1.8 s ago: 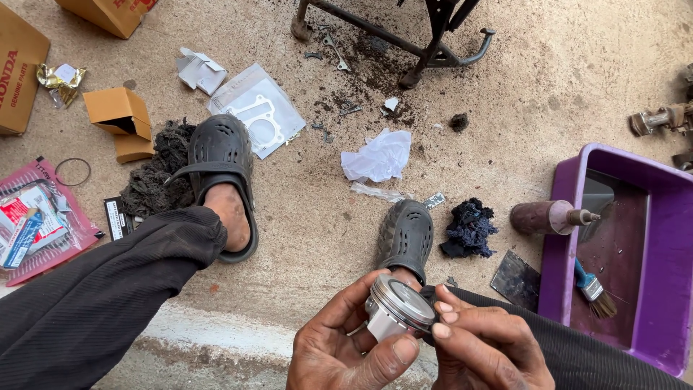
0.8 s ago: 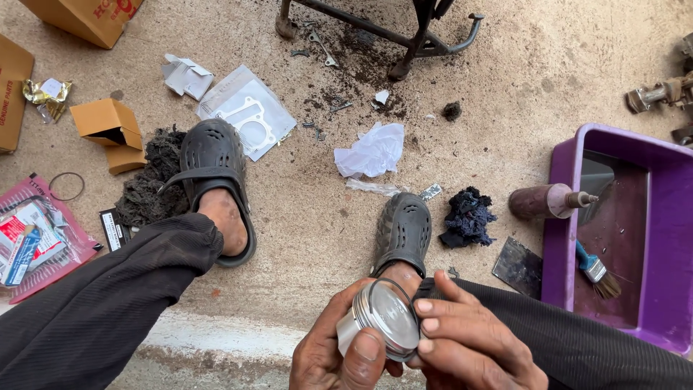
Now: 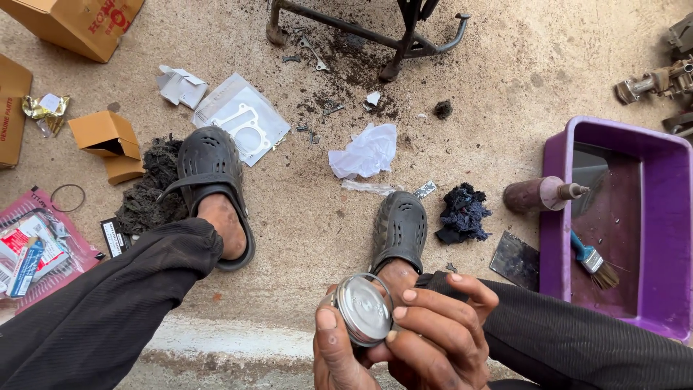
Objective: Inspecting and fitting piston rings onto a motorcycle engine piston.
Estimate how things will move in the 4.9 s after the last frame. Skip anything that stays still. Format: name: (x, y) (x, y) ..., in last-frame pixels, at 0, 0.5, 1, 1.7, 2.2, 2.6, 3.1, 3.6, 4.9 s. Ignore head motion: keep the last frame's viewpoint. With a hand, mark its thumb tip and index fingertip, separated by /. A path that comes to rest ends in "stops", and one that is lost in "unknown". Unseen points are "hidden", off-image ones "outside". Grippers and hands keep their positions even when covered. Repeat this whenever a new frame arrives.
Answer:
silver engine piston: (361, 311) (350, 335) (381, 373) hidden hidden hidden hidden hidden (348, 314)
thin dark piston ring: (367, 303) (363, 336) hidden hidden hidden hidden hidden hidden hidden
left hand: (316, 313)/(358, 293) (305, 326)/(352, 305) (409, 358)/(380, 355) (398, 336)/(371, 357) (362, 369)/(352, 369) (385, 337)/(357, 369) (377, 346)/(328, 313) (368, 340)/(354, 386) (286, 301)/(389, 281)
right hand: (356, 338)/(394, 337) (416, 344)/(409, 314) (413, 363)/(407, 362) (413, 360)/(407, 372) (424, 349)/(404, 369) (408, 359)/(401, 373) (391, 352)/(393, 368) (425, 357)/(407, 379) (433, 322)/(389, 289)

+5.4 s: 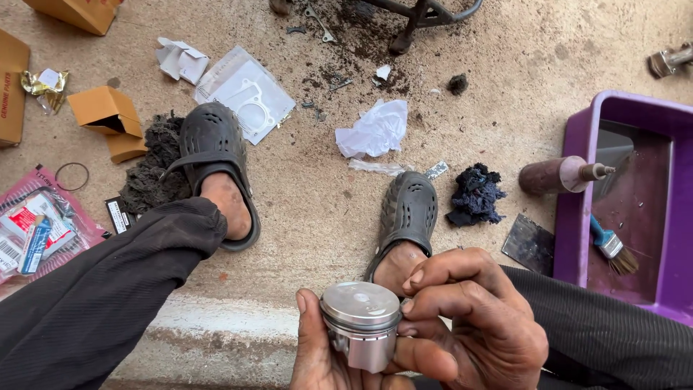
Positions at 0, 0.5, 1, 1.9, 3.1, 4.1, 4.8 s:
silver engine piston: (361, 324) (377, 326) (390, 347) (404, 325) (399, 339) (403, 345) (415, 353)
left hand: (301, 295)/(405, 280) (305, 300)/(416, 299) (428, 334)/(364, 332) (366, 322)/(356, 330) (374, 344)/(348, 327) (377, 347)/(369, 335) (411, 356)/(388, 329)
right hand: (393, 312)/(412, 304) (419, 320)/(421, 304) (443, 370)/(448, 355) (430, 331)/(457, 314) (457, 350)/(463, 333) (479, 347)/(448, 299) (459, 350)/(424, 312)

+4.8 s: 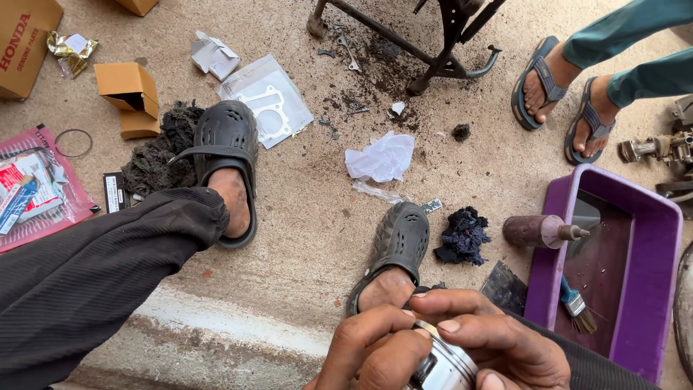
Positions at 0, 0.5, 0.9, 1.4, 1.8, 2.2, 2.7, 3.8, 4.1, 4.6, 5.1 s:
silver engine piston: (442, 362) (439, 361) (441, 359) (443, 370) (431, 373) (439, 364) (420, 338) (400, 323) (405, 331) (400, 329) (397, 330)
left hand: (437, 365)/(422, 334) (435, 350)/(413, 325) (419, 352)/(416, 330) (430, 358)/(432, 345) (416, 354)/(428, 337) (420, 360)/(427, 336) (416, 374)/(405, 293) (419, 359)/(378, 286) (448, 367)/(381, 281) (435, 366)/(376, 288) (420, 362)/(374, 290)
right hand: (484, 364)/(449, 325) (488, 353)/(445, 316) (489, 360)/(446, 310) (476, 357)/(470, 330) (457, 381)/(451, 330) (476, 352)/(458, 318) (481, 360)/(436, 286) (447, 354)/(461, 326) (463, 372)/(461, 340) (471, 360)/(468, 330) (434, 355)/(454, 335)

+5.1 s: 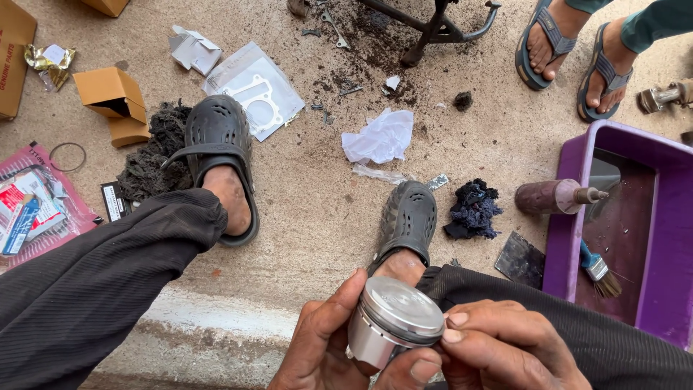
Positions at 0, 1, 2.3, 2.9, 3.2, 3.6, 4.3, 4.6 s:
silver engine piston: (393, 324) (417, 331) outside outside outside outside outside outside
left hand: (419, 354)/(367, 284) (436, 369)/(411, 288) (614, 32)/outside outside outside outside (445, 5)/outside outside
right hand: (434, 346)/(452, 326) (495, 368)/(454, 271) (610, 87)/outside outside outside outside (474, 1)/outside outside

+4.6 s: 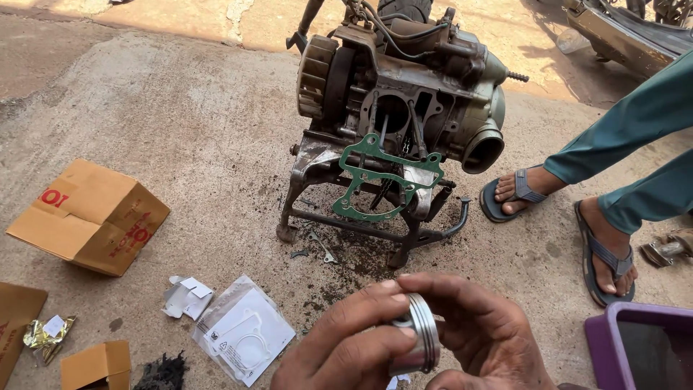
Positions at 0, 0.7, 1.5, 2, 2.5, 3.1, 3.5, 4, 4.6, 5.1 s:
silver engine piston: (415, 334) (424, 357) (405, 350) (397, 337) (398, 319) (386, 284) (389, 256) (393, 250) (395, 253) (396, 260)
left hand: (415, 357)/(408, 330) (420, 374)/(418, 343) (404, 376)/(396, 314) (394, 369)/(383, 304) (395, 350)/(386, 284) (387, 313)/(375, 254) (392, 290)/(380, 229) (397, 284)/(386, 223) (400, 289)/(384, 229) (398, 292)/(384, 234)
right hand: (448, 364)/(411, 278) (448, 379)/(433, 307) (421, 387)/(416, 306) (421, 384)/(415, 289) (414, 362)/(412, 280) (398, 323)/(394, 248) (530, 331)/(516, 242) unknown

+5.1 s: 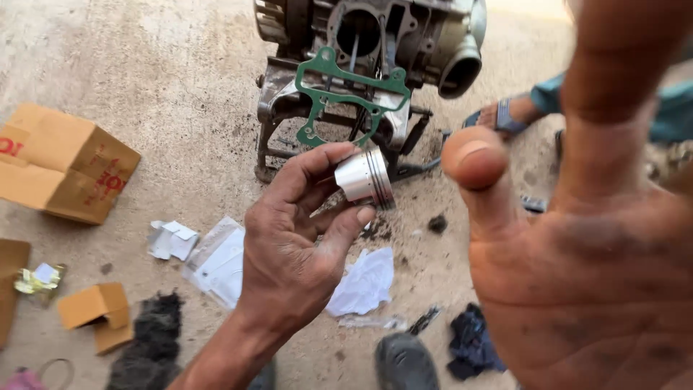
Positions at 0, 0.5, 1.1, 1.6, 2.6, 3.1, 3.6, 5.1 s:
silver engine piston: (365, 179) (350, 189) (352, 189) (351, 191) (353, 190) (351, 197) (352, 193) (379, 214)
left hand: (368, 212)/(351, 151) (348, 218)/(336, 155) (348, 217)/(341, 160) (347, 218)/(340, 162) (350, 213)/(342, 157) (349, 221)/(345, 160) (351, 221)/(347, 163) (382, 252)/(371, 176)
right hand: (535, 187)/(552, 124) (364, 261)/(383, 146) (355, 232)/(357, 157) (352, 233)/(355, 157) (368, 252)/(374, 155) (361, 244)/(361, 161) (358, 236)/(360, 162) (387, 270)/(395, 175)

